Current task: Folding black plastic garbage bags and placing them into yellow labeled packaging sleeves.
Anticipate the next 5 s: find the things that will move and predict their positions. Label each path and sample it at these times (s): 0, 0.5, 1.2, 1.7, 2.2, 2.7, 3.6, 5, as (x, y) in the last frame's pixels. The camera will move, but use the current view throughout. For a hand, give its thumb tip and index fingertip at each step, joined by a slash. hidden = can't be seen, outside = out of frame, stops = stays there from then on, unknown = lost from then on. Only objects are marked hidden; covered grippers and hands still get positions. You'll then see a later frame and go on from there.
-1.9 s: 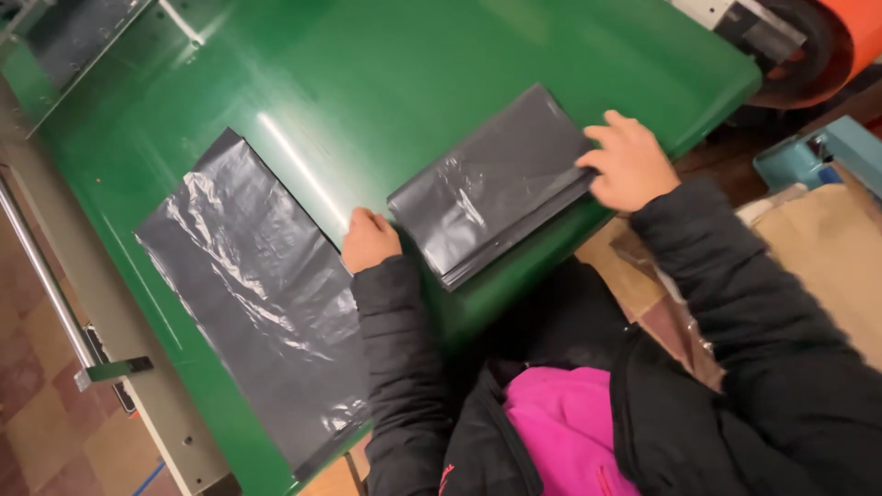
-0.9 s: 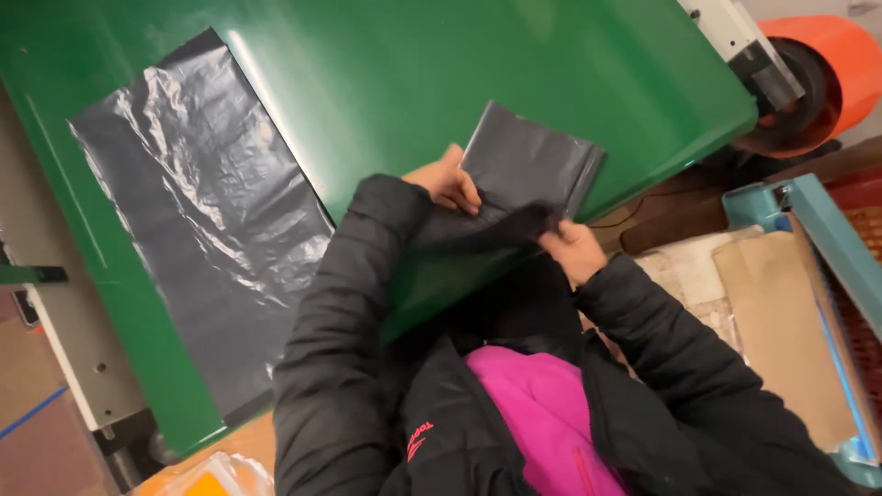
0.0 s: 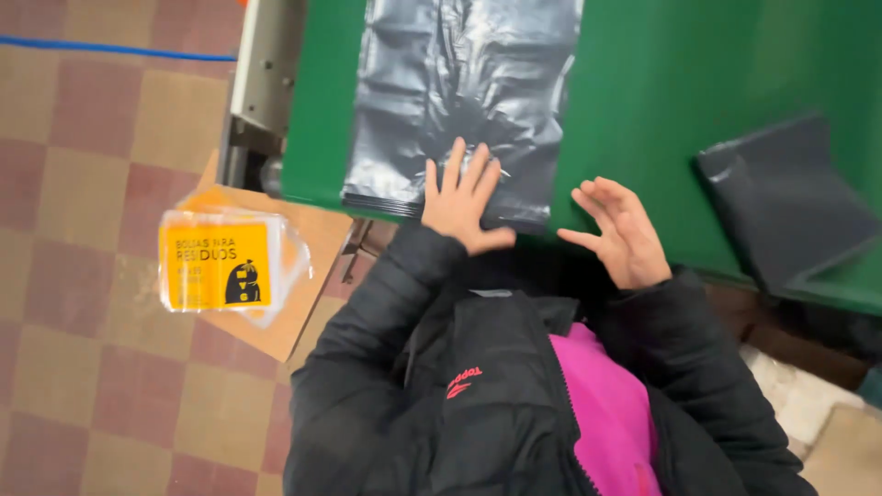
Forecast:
black garbage bag: (462, 90) (460, 77) (536, 87) (550, 64) (534, 74) (519, 128) (550, 155) (581, 127)
yellow packaging sleeve: (220, 262) (220, 262) (220, 262) (220, 262) (220, 262) (220, 262) (220, 262) (206, 243)
left hand: (517, 240)/(501, 164) (500, 211)/(494, 200) (437, 72)/(424, 58) (435, 50)/(424, 60) (434, 48)/(419, 66) (415, 68)/(413, 71) (505, 151)/(504, 163) (266, 263)/(251, 261)
right hand: (621, 215)/(601, 184) (549, 212)/(555, 153) (636, 124)/(646, 91) outside outside (585, 174)/(572, 153) (539, 233)/(528, 206) (595, 127)/(594, 118)

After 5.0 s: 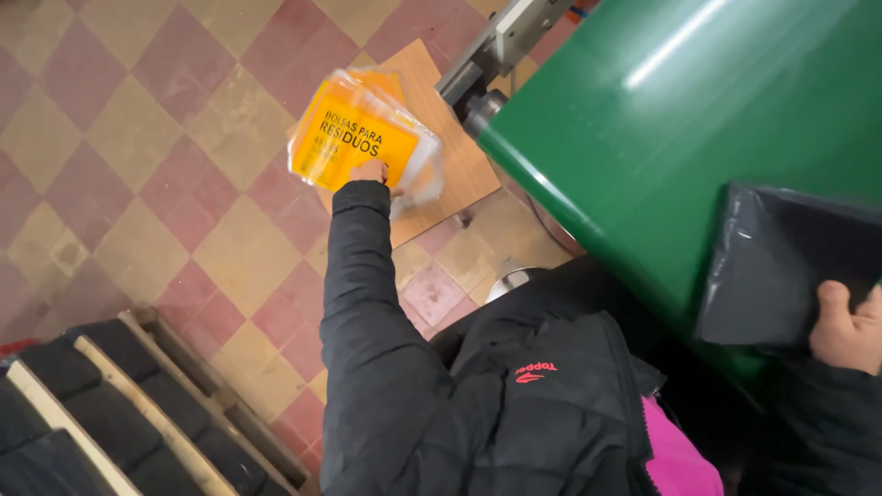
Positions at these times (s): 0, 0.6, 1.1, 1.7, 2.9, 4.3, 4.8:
black garbage bag: (792, 269) (767, 270) (759, 266) (776, 404) (756, 295) hidden hidden
yellow packaging sleeve: (358, 138) (355, 138) (304, 105) (802, 183) (781, 190) (755, 285) (751, 259)
left hand: (395, 187)/(383, 176) (390, 175)/(384, 175) (310, 116)/(317, 118) (751, 259)/(772, 239) (744, 241)/(752, 218) (623, 299)/(623, 315) (396, 182)/(382, 169)
right hand: (830, 291)/(833, 281) (804, 281)/(806, 267) (805, 277)/(805, 268) (833, 440)/(835, 411) (827, 296)/(840, 293) (857, 363)/(852, 378) unknown

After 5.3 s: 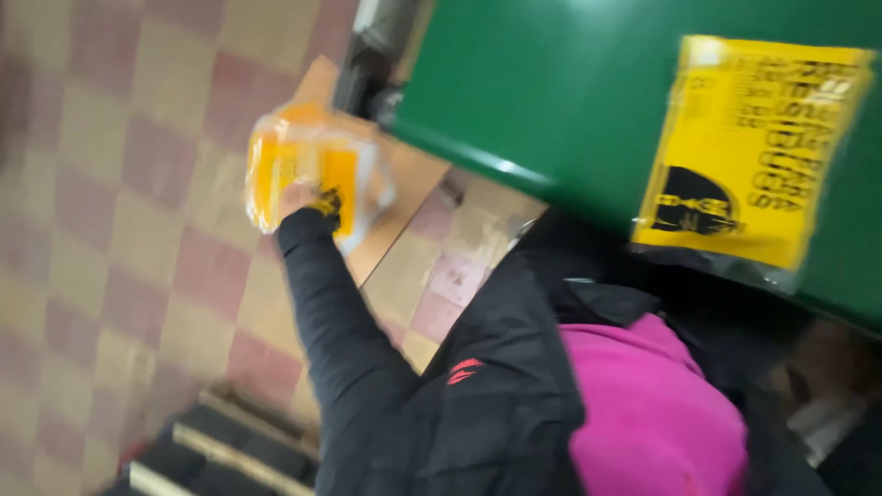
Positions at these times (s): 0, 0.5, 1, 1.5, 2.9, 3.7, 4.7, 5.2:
yellow packaging sleeve: (751, 154) (751, 154) (751, 154) (751, 154) (751, 154) (751, 154) (751, 154) (820, 163)
yellow packaging sleeve: (303, 179) outside outside outside outside outside (785, 175) (790, 177)
left hand: (317, 173)/(316, 171) (665, 84)/(680, 75) outside outside (877, 178)/(875, 158) (804, 368)/(815, 351) (726, 210)/(743, 185) (754, 236)/(812, 176)
right hand: (834, 170)/(873, 138) outside outside outside outside outside (814, 285)/(801, 289) (822, 287)/(838, 288)

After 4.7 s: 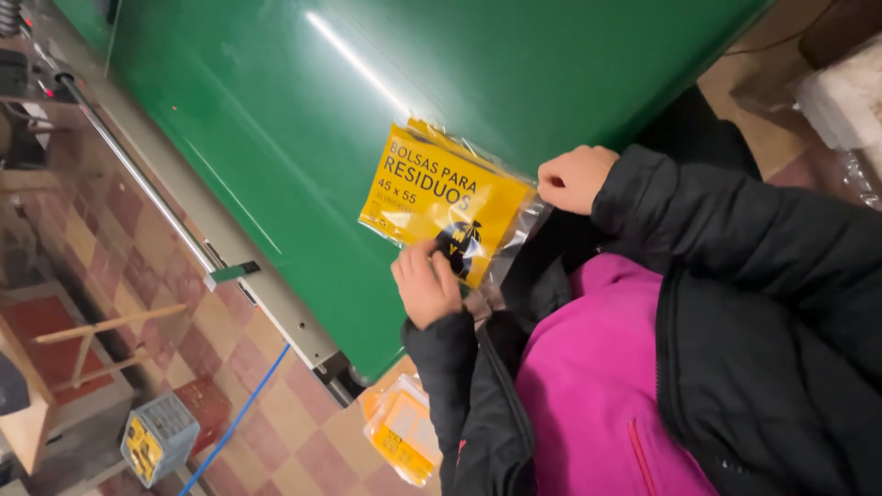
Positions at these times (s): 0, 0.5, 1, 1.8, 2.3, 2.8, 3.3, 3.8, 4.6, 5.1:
yellow packaging sleeve: (448, 141) (467, 157) (516, 234) outside outside outside outside outside outside outside
yellow packaging sleeve: (444, 204) (448, 199) (500, 220) outside outside outside outside outside stops
left hand: (443, 254)/(428, 241) (490, 221)/(454, 185) (502, 228)/(469, 173) outside outside outside outside outside outside outside
right hand: (545, 192)/(553, 194) (535, 198)/(547, 181) (527, 205)/(508, 179) outside outside outside outside outside outside outside

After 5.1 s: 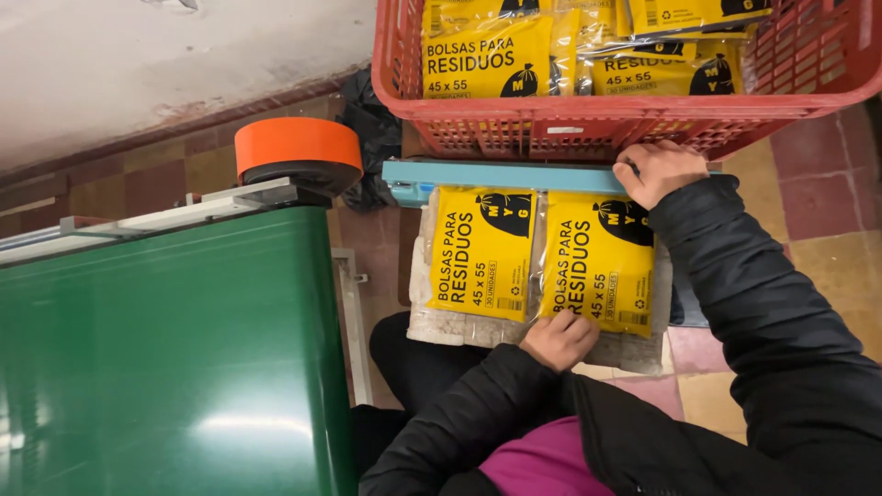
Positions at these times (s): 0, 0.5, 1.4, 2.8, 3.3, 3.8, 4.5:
yellow packaging sleeve: (482, 254) (484, 259) (490, 279) hidden hidden hidden hidden
left hand: (582, 342)/(595, 327) (456, 250)/(427, 239) (477, 279)/(475, 263) (365, 432)/(335, 417) outside outside outside
right hand: (619, 167)/(626, 162) (623, 175)/(627, 166) (623, 239)/(645, 220) unknown

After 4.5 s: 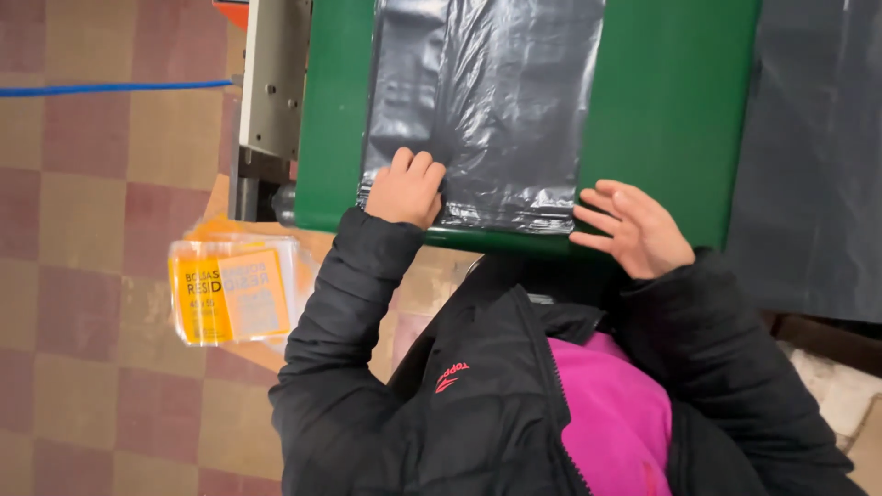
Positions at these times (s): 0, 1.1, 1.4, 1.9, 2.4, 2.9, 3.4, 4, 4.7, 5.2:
black garbage bag: (480, 96) (532, 88) (534, 62) (528, 51) (502, 63) (504, 110) (524, 134) (616, 178) (592, 164) (592, 164)
black garbage bag: (816, 152) (816, 152) (816, 152) (816, 152) (816, 152) (816, 152) (816, 152) (816, 152) outside outside
left hand: (436, 194)/(439, 175) (458, 235)/(448, 222) (490, 72)/(480, 55) (446, 48)/(442, 39) (437, 48)/(433, 45) (403, 35)/(402, 35) (494, 182)/(485, 112) (537, 158)/(539, 176) (675, 265)/(748, 228) (785, 231)/(788, 212)
right hand: (619, 193)/(596, 186) (659, 259)/(663, 299) (706, 97)/(702, 135) outside outside (613, 169)/(610, 147) (591, 136)/(615, 81) (587, 235)/(584, 230) (696, 296)/(692, 276) outside

